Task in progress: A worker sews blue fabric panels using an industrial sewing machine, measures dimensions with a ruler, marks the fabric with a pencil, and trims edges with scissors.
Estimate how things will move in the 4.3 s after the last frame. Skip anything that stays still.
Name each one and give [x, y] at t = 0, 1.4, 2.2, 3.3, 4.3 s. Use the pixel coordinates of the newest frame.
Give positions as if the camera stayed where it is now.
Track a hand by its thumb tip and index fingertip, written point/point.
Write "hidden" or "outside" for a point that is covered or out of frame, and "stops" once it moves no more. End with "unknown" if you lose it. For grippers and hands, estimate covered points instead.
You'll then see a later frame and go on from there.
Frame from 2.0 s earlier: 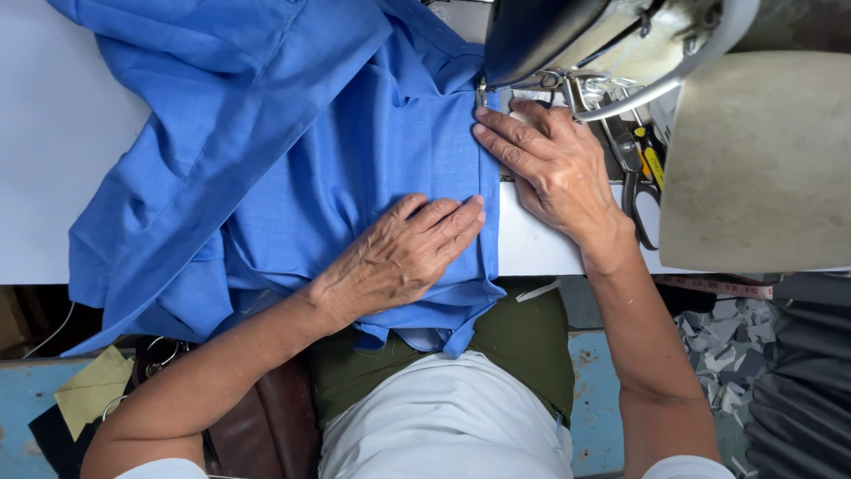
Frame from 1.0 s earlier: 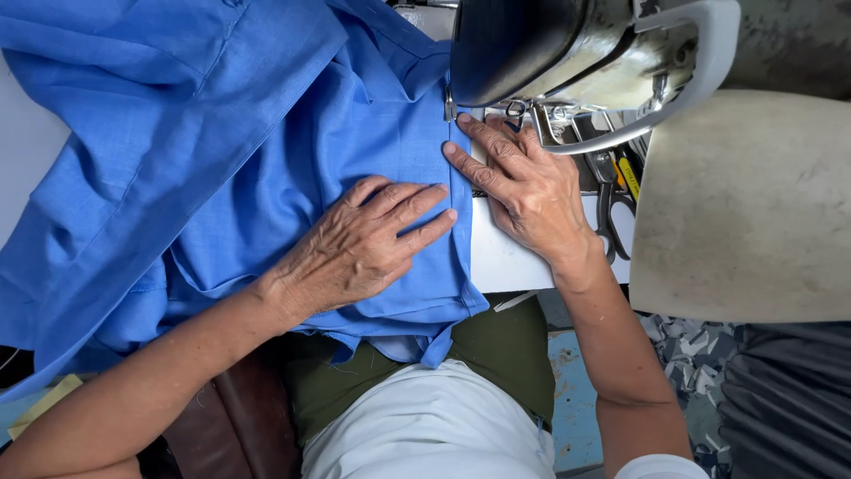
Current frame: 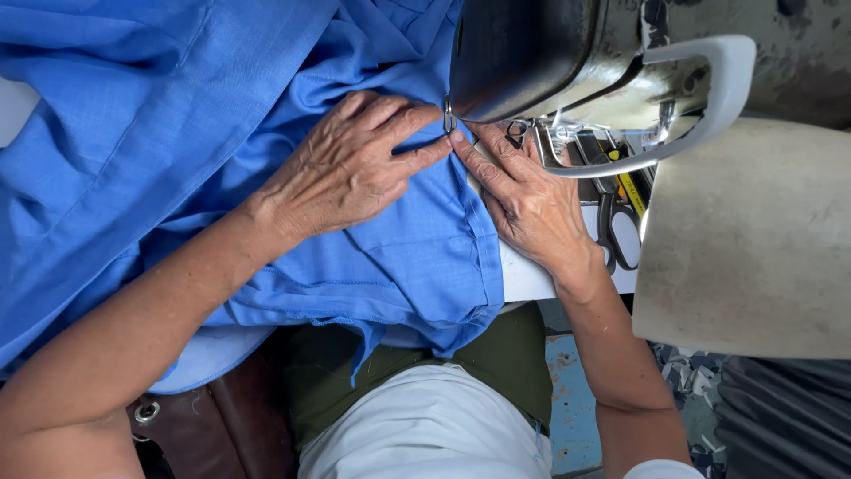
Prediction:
blue fabric garment: [239, 166] [259, 238] [261, 237] [255, 233] [235, 185]
left hand: [400, 154]/[453, 138] [450, 262]/[463, 258] [443, 271]/[451, 266] [436, 263]/[455, 251] [421, 253]/[453, 251]
right hand: [481, 169]/[454, 137] [482, 284]/[493, 266] [489, 286]/[468, 254] [488, 273]/[470, 251] [481, 189]/[447, 162]

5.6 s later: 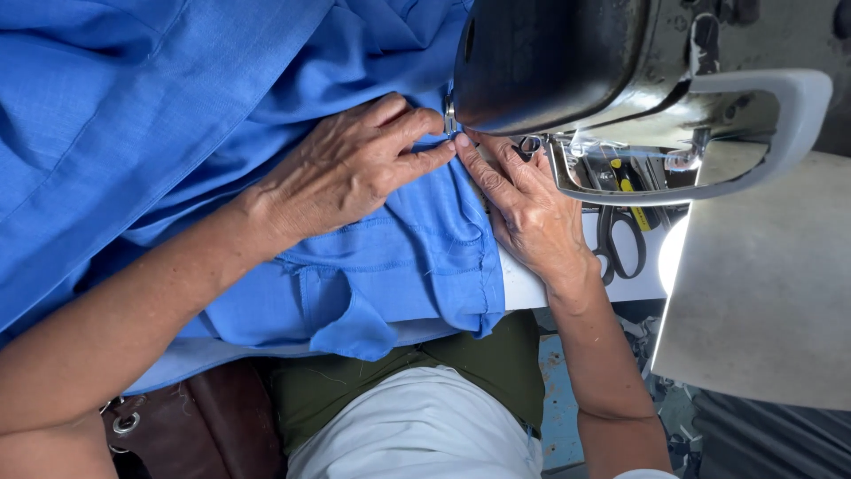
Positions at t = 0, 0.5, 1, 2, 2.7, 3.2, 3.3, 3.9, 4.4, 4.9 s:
blue fabric garment: [239, 160] [219, 189] [205, 189] [230, 203] [250, 251] [252, 247] [254, 245] [248, 240] [246, 249] [251, 247]
right hand: [495, 174]/[461, 141] [484, 170]/[460, 142] [484, 169]/[458, 141] [492, 169]/[466, 144] [486, 289]/[501, 291] [488, 289]/[507, 272] [488, 292]/[510, 271] [487, 296]/[507, 278] [514, 290]/[516, 268] [605, 284]/[611, 253]

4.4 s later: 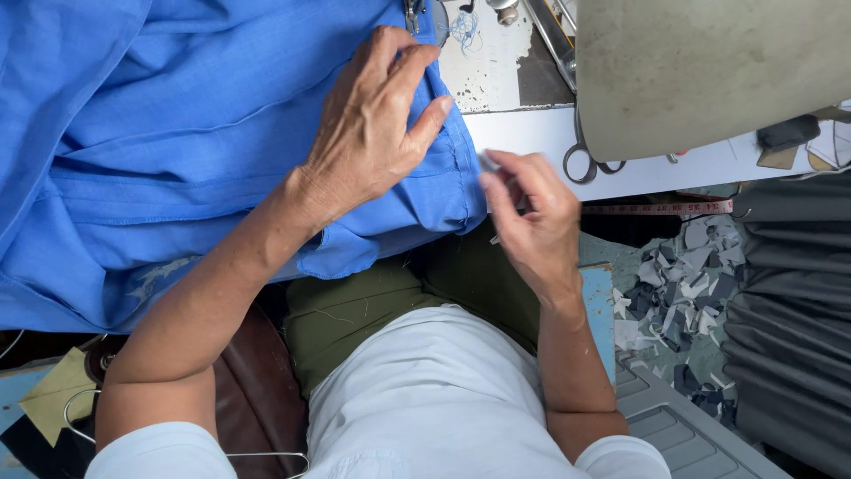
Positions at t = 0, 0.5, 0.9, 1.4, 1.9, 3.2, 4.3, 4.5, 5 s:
black-handled scissors: [569, 75] [574, 92] [554, 132] [511, 236] [511, 225] [508, 225] [514, 225] [551, 156] [556, 66]
left hand: [435, 100]/[432, 58] [423, 66]/[430, 86] [411, 61]/[447, 53] [408, 51]/[420, 73] [406, 95]/[410, 95] [418, 87]/[414, 99] [388, 93]/[388, 122] [486, 267]/[423, 256] [448, 190]/[453, 174]
right hand: [491, 175]/[491, 153] [589, 175]/[591, 142] [562, 200]/[576, 186] [563, 304]/[556, 294] [561, 285]/[547, 282] [565, 286]/[544, 284] [568, 287]/[548, 284] [554, 233]/[571, 224] [552, 136]/[563, 115]

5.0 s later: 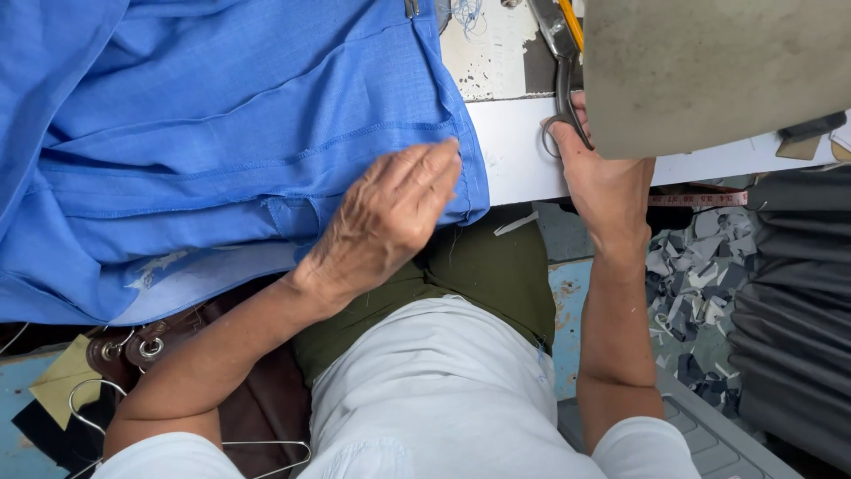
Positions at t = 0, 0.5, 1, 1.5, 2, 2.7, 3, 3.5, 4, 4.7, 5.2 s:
blue fabric garment: [226, 140] [221, 146] [220, 152] [219, 152] [218, 152] [223, 148] [198, 136] [158, 114] [178, 104] [189, 89] [190, 82]
left hand: [448, 182]/[454, 167] [447, 178]/[452, 139] [447, 194]/[430, 164] [441, 184]/[426, 168] [436, 175]/[437, 147] [430, 181]/[440, 145] [421, 181]/[435, 144] [418, 183]/[431, 149] [410, 180]/[430, 143] [409, 167]/[429, 133] [404, 152]/[429, 116]
right hand: [558, 125]/[571, 103] [469, 171]/[488, 180] [480, 179]/[457, 154] [471, 177]/[451, 149] [466, 172]/[454, 147] [462, 161]/[449, 145] [483, 150]/[445, 130] [451, 60]/[410, 42] [453, 48]/[419, 29] [455, 44]/[418, 21] [468, 51]/[423, 19]

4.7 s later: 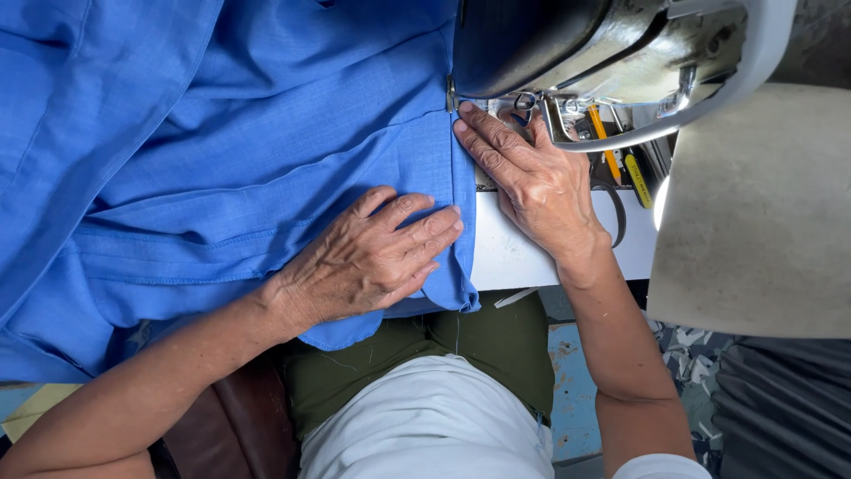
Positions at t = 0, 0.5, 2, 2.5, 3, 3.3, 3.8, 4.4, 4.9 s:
blue fabric garment: [233, 173] [234, 166] [238, 172] [238, 184] [235, 181] [231, 176] [238, 173] [243, 186] [233, 235]
left hand: [435, 254]/[458, 225] [432, 239]/[460, 209] [432, 170]/[458, 133] [417, 170]/[443, 154] [420, 176]/[455, 145] [420, 171]/[454, 146] [420, 155]/[454, 131] [413, 142]/[450, 124] [375, 206]/[415, 148]
right hand: [491, 146]/[457, 122] [500, 149]/[461, 119] [504, 145]/[460, 124] [502, 147]/[462, 127] [488, 146]/[456, 127] [495, 143]/[456, 126] [489, 147]/[460, 115] [493, 148]/[467, 106] [450, 292]/[492, 219]

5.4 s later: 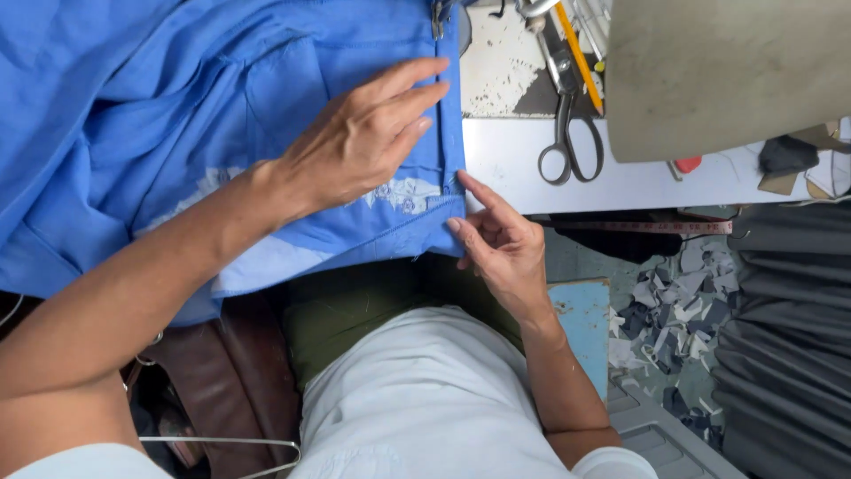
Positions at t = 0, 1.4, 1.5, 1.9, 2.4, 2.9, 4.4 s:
blue fabric garment: [226, 140] [228, 132] [225, 123] [207, 102] [208, 95] [231, 80] [241, 114]
left hand: [419, 118]/[443, 90] [446, 206]/[447, 170] [448, 205]/[450, 169] [443, 205]/[453, 165] [428, 205]/[448, 161] [422, 195]/[441, 153] [446, 208]/[460, 196]
right hand: [452, 225]/[464, 175] [470, 212]/[473, 172] [487, 187]/[481, 160] [466, 89]/[436, 67] [477, 69]/[447, 38] [481, 65]/[447, 33] [475, 127]/[452, 106]

